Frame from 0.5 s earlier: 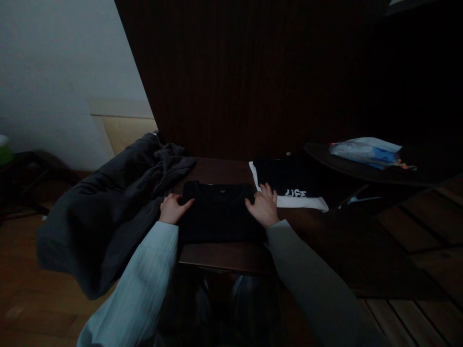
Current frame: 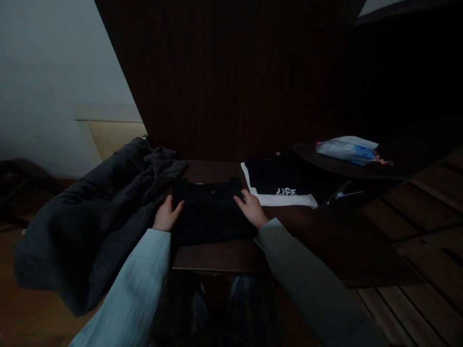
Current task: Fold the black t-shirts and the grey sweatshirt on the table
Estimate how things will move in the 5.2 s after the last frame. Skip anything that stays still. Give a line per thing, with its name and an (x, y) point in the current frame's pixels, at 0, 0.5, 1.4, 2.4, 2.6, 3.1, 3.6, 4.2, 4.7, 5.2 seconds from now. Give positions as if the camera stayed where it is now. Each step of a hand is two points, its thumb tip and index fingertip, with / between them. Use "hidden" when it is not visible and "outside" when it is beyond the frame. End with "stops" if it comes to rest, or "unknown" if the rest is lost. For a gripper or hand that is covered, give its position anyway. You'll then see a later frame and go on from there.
folded plain black t-shirt: (211, 211) (211, 210) (258, 171) (276, 175) (276, 177) (272, 176) (275, 176) stops
left hand: (183, 202)/(179, 200) (182, 201)/(174, 194) (233, 177)/(236, 169) (250, 174)/(255, 165) (250, 177)/(252, 169) (248, 177)/(249, 172) (255, 191)/(252, 193) (256, 189)/(249, 193) (254, 193)/(250, 190) (249, 187)/(248, 190)
right hand: (236, 197)/(236, 197) (235, 201)/(235, 200) (285, 161)/(283, 158) (307, 174)/(307, 171) (311, 175)/(310, 169) (271, 178)/(271, 174) (272, 177)/(272, 175) (280, 177)/(276, 176) (280, 178)/(275, 179) (286, 171)/(284, 166)

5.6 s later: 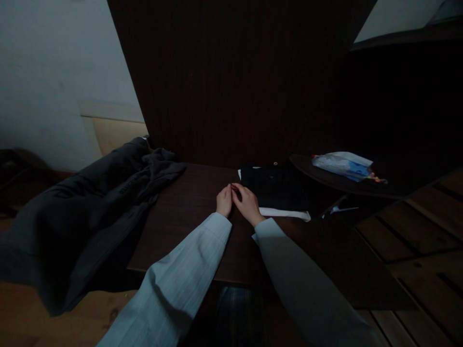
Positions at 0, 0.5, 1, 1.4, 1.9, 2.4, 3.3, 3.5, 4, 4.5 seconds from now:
left hand: (231, 185)/(236, 192) (179, 177)/(183, 178) (159, 181)/(164, 172) (167, 178)/(167, 178) (160, 173)/(163, 178) (167, 173)/(170, 173) (167, 175)/(168, 177) (169, 176)/(168, 183) (180, 180)/(184, 178) (146, 174)/(161, 186)
right hand: (234, 193)/(230, 186) (235, 196)/(230, 190) (234, 197)/(229, 195) (233, 197)/(229, 197) stops

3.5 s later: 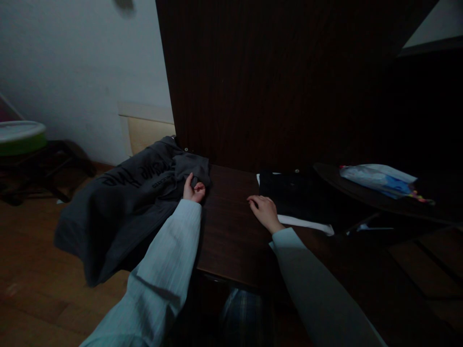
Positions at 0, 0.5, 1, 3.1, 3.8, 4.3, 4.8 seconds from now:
grey sweatshirt with black lettering: (128, 205) (129, 204) (129, 204) (130, 204) (156, 200) (150, 197) (146, 202)
left hand: (192, 174)/(192, 181) (202, 179)/(205, 177) (175, 171)/(187, 182) (220, 185)/(222, 184) (159, 167)/(157, 145) (150, 162)/(150, 147) (136, 146)/(138, 144)
right hand: (252, 201)/(247, 201) (252, 201)/(247, 202) (251, 202)/(246, 201) (224, 184)/(221, 181) (200, 182)/(197, 183) (152, 230)/(151, 226) (152, 248)/(148, 241)

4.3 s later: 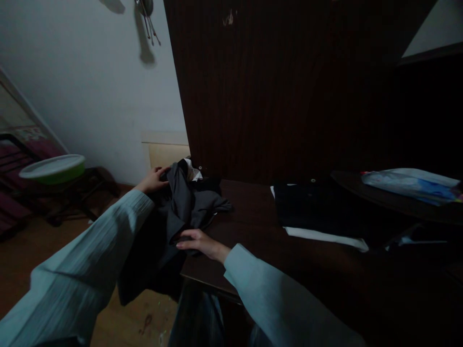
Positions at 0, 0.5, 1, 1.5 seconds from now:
left hand: (170, 184)/(169, 170) (159, 171)/(161, 169) unknown
right hand: (177, 249)/(175, 245) (178, 267)/(173, 261) (190, 230)/(188, 233) (207, 208)/(209, 210)

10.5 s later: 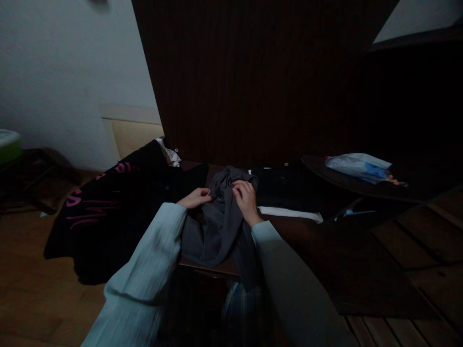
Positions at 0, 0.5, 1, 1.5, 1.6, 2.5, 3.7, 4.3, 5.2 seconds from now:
grey sweatshirt with black lettering: (223, 220) (214, 210) (211, 209) (215, 213) (215, 213) (215, 215) (214, 218) (214, 219) (226, 214)
right hand: (234, 188)/(232, 192) (264, 184)/(260, 187) (249, 185)/(247, 188) (248, 183)/(244, 190) (247, 183)/(244, 187) (239, 186)/(241, 178) (235, 189)/(234, 184) (235, 197)/(235, 193) (276, 181)/(291, 173)

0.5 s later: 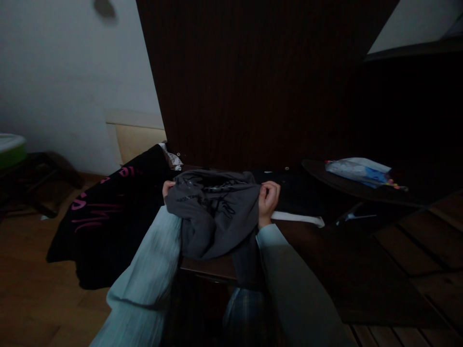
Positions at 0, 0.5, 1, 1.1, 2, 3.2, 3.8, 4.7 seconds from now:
grey sweatshirt with black lettering: (216, 214) (213, 213) (217, 217) (217, 217) (217, 219) (216, 222) (216, 223) (228, 218)
right hand: (266, 188)/(262, 191) (251, 189)/(248, 192) (250, 187)/(246, 194) (248, 187)/(245, 191) (241, 190)/(243, 182) (236, 193)/(235, 188) (236, 201)/(236, 197) (277, 185)/(292, 177)

